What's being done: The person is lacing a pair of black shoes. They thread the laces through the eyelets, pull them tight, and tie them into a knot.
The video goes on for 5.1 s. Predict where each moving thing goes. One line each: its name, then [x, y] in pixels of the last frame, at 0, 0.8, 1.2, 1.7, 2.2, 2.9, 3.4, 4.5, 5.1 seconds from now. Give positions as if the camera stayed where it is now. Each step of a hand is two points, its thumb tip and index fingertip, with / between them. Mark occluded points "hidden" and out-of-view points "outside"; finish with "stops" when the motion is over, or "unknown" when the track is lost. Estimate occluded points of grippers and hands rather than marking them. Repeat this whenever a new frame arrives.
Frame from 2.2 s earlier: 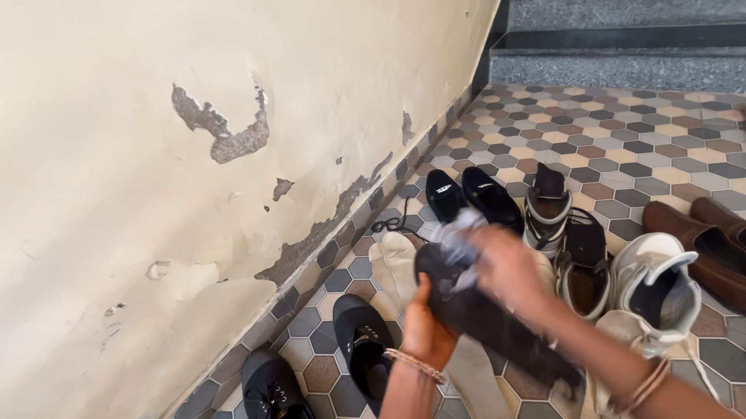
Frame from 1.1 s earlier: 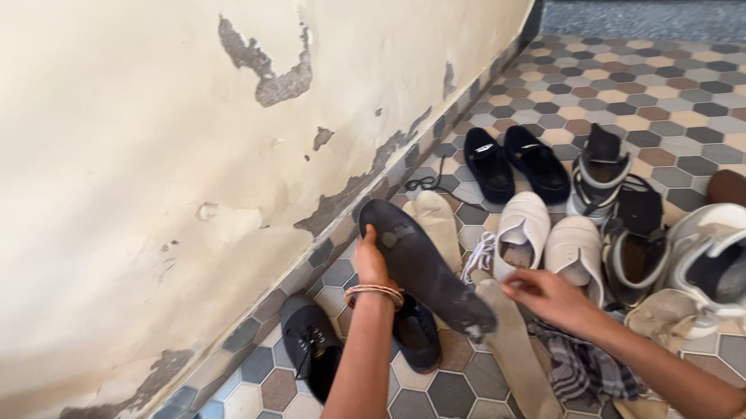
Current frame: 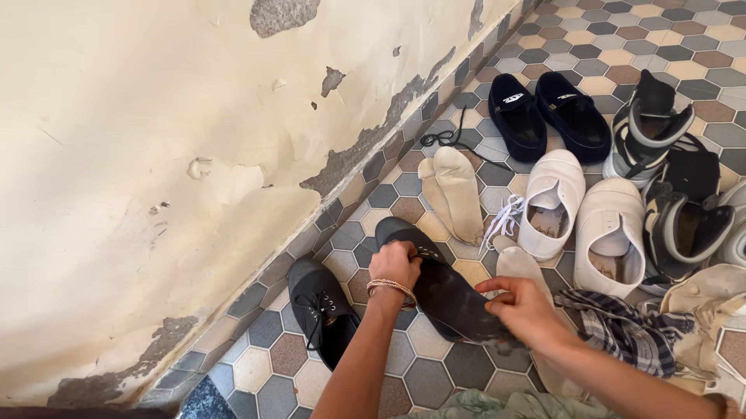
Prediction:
black insole: [458, 305] [449, 300] [442, 298] [444, 296] [441, 294] [454, 298] [446, 294] hidden hidden
left hand: [419, 260]/[412, 254] [421, 266]/[416, 260] [422, 269]/[414, 263] [430, 316]/[435, 312] [434, 339]/[436, 322] [439, 315]/[432, 306] [433, 312]/[440, 303] [446, 293]/[438, 292] [450, 323]/[444, 312]
right hand: [487, 305]/[476, 291] [470, 298]/[469, 287] [464, 300]/[461, 292] [480, 306]/[461, 298] [491, 329]/[466, 315] [500, 307]/[466, 280] [500, 315]/[468, 302] [499, 321]/[459, 285] [506, 305]/[494, 293]

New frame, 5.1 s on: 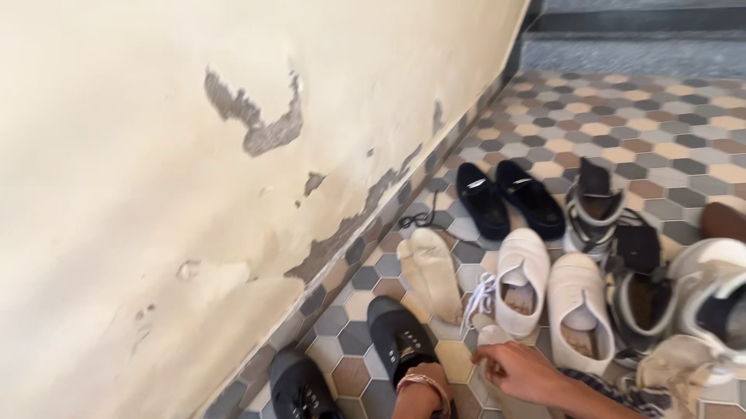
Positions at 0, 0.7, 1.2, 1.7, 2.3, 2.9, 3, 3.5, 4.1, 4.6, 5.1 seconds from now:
black shoelace: [421, 219] [421, 219] [418, 210] [424, 199] [438, 276] [388, 138] [406, 181] [457, 207] [422, 205] [399, 234] [391, 249]
left hand: [442, 398]/[435, 386] [433, 278]/[427, 270] [412, 238]/[414, 232] [435, 205]/[432, 195] [488, 176]/[484, 190] [368, 87]/[361, 108] [424, 123]/[410, 139] [461, 157]/[439, 167] [379, 138]/[365, 147] [342, 177]/[330, 177] [303, 183]/[300, 196]
right hand: [493, 374]/[481, 361] [498, 264]/[496, 255] [465, 247]/[462, 227] [440, 205]/[434, 200] [492, 183]/[467, 152] [512, 341]/[525, 339] [514, 319]/[506, 292] [449, 231]/[444, 223] [477, 226]/[473, 257] [474, 272]/[474, 294] [484, 294]/[478, 303]

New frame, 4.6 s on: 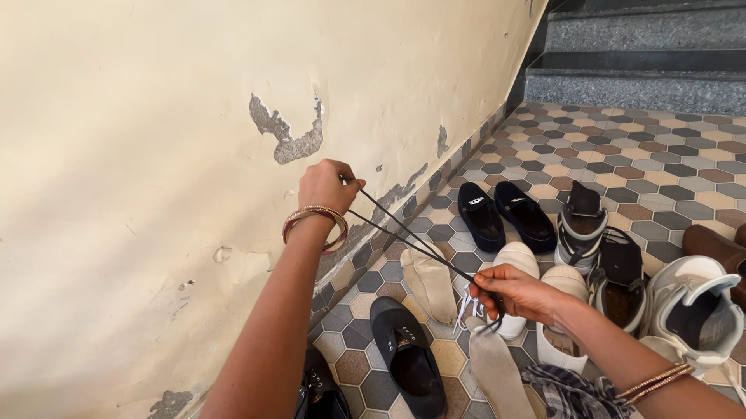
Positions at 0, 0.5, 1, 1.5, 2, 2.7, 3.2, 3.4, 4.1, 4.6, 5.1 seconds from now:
black shoelace: [410, 236] [402, 250] [399, 252] [396, 249] [399, 253] [404, 270] [385, 291] [385, 287] [407, 275] [404, 288] [391, 279]
left hand: [362, 184]/[352, 184] [327, 188]/[324, 199] [316, 183]/[315, 193] [300, 187]/[306, 195] [311, 186]/[312, 198] [312, 226]/[323, 227] [300, 235]/[314, 232] [307, 227]/[320, 223] [356, 203]/[365, 203] [385, 255]/[386, 238] [429, 316]/[429, 320]
right hand: [476, 276]/[476, 296] [485, 296]/[479, 305] [483, 301]/[481, 311] [483, 298]/[482, 310] [490, 286]/[492, 309] [498, 309]/[509, 322] [464, 334]/[471, 349] [457, 333]/[465, 346] [443, 313]/[443, 322] [434, 308]/[437, 314] [431, 302]/[427, 305]

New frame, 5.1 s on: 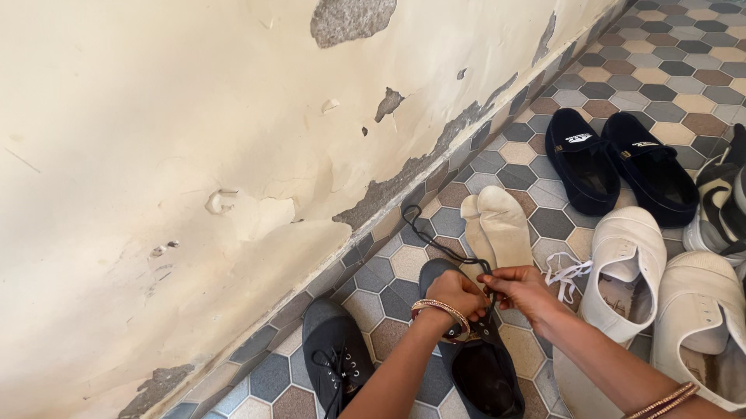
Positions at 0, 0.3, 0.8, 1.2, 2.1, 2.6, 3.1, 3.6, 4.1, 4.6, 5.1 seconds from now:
black canvas shoe: [472, 342] [472, 342] [472, 342] [472, 342] [472, 341] [470, 341] [473, 342] [472, 342] [468, 347] [445, 353] [475, 359]
black shoelace: [443, 248] [443, 249] [438, 244] [453, 258] [452, 257] [450, 257] [452, 257] [452, 257] [454, 256] [457, 264] [454, 267]
left hand: [485, 301]/[482, 305] [484, 302]/[481, 304] [465, 291]/[457, 292] [458, 299]/[454, 297] [462, 313]/[466, 310] [465, 314]/[458, 306] [462, 316]/[458, 314] [461, 316]/[459, 315] [461, 316]/[459, 311] [442, 327]/[441, 323] [412, 304]/[408, 297]
right hand: [485, 280]/[479, 281] [481, 281]/[476, 285] [478, 291]/[466, 268] [488, 297]/[485, 294] [474, 302]/[471, 297] [483, 307]/[473, 301] [483, 307]/[472, 301] [485, 310]/[465, 293] [473, 324]/[464, 290] [467, 337]/[460, 295] [501, 354]/[483, 310]

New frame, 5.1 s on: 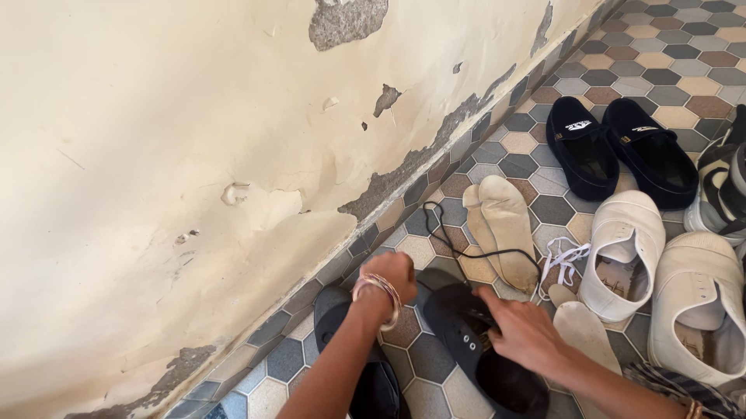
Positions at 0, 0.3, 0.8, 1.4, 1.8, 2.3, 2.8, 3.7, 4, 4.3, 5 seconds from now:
black canvas shoe: [479, 340] [487, 345] [484, 346] [474, 357] [472, 352] [471, 352] [467, 349] [444, 353] [460, 353] [491, 352] [486, 382]
black shoelace: [456, 253] [452, 251] [456, 255] [461, 256] [457, 252] [457, 254] [456, 252] [451, 251] [454, 252] [400, 300] [430, 297]
left hand: [416, 289]/[412, 283] [468, 294]/[465, 285] [487, 343]/[445, 320] [445, 346]/[437, 329] [461, 355]/[445, 331] [463, 357]/[446, 330] [444, 324]/[441, 323] [402, 284]/[402, 285] [370, 283]/[365, 275] [290, 262]/[286, 260] [309, 215]/[307, 212]
right hand: [504, 334]/[486, 293] [474, 301]/[465, 291] [469, 309]/[460, 304] [464, 337]/[467, 333] [469, 332]/[465, 323] [470, 330]/[466, 324] [468, 328]/[462, 318] [444, 361]/[463, 316] [490, 349]/[474, 303] [519, 347]/[502, 303] [561, 252]/[568, 250]

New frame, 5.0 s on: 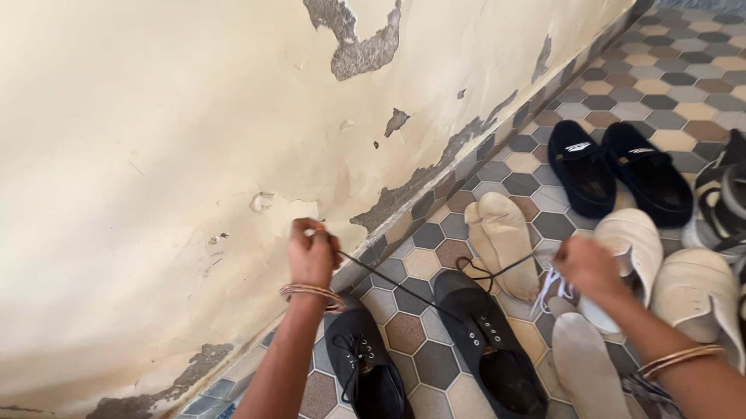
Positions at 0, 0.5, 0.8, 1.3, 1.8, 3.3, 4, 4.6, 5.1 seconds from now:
black canvas shoe: [488, 345] [488, 345] [488, 345] [459, 346] [493, 331] [498, 345] [498, 345] [490, 330] [483, 337]
black shoelace: [431, 304] [428, 314] [432, 267] [402, 273] [366, 266] [486, 204] [470, 210] [468, 203] [483, 212]
left hand: [320, 228]/[319, 224] [387, 191]/[380, 186] [453, 217]/[446, 199] [400, 216]/[388, 224] [293, 226]/[275, 233] [449, 91]/[471, 69] [464, 103]/[480, 82] [490, 335]/[458, 299] [457, 342]/[445, 318]
right hand: [554, 263]/[560, 261] [567, 191]/[567, 174] [434, 194]/[437, 182] [482, 351]/[487, 324] [529, 336]/[526, 333] [496, 97]/[493, 108] [467, 119]/[466, 129] [448, 117]/[452, 124] [485, 107]/[484, 110]

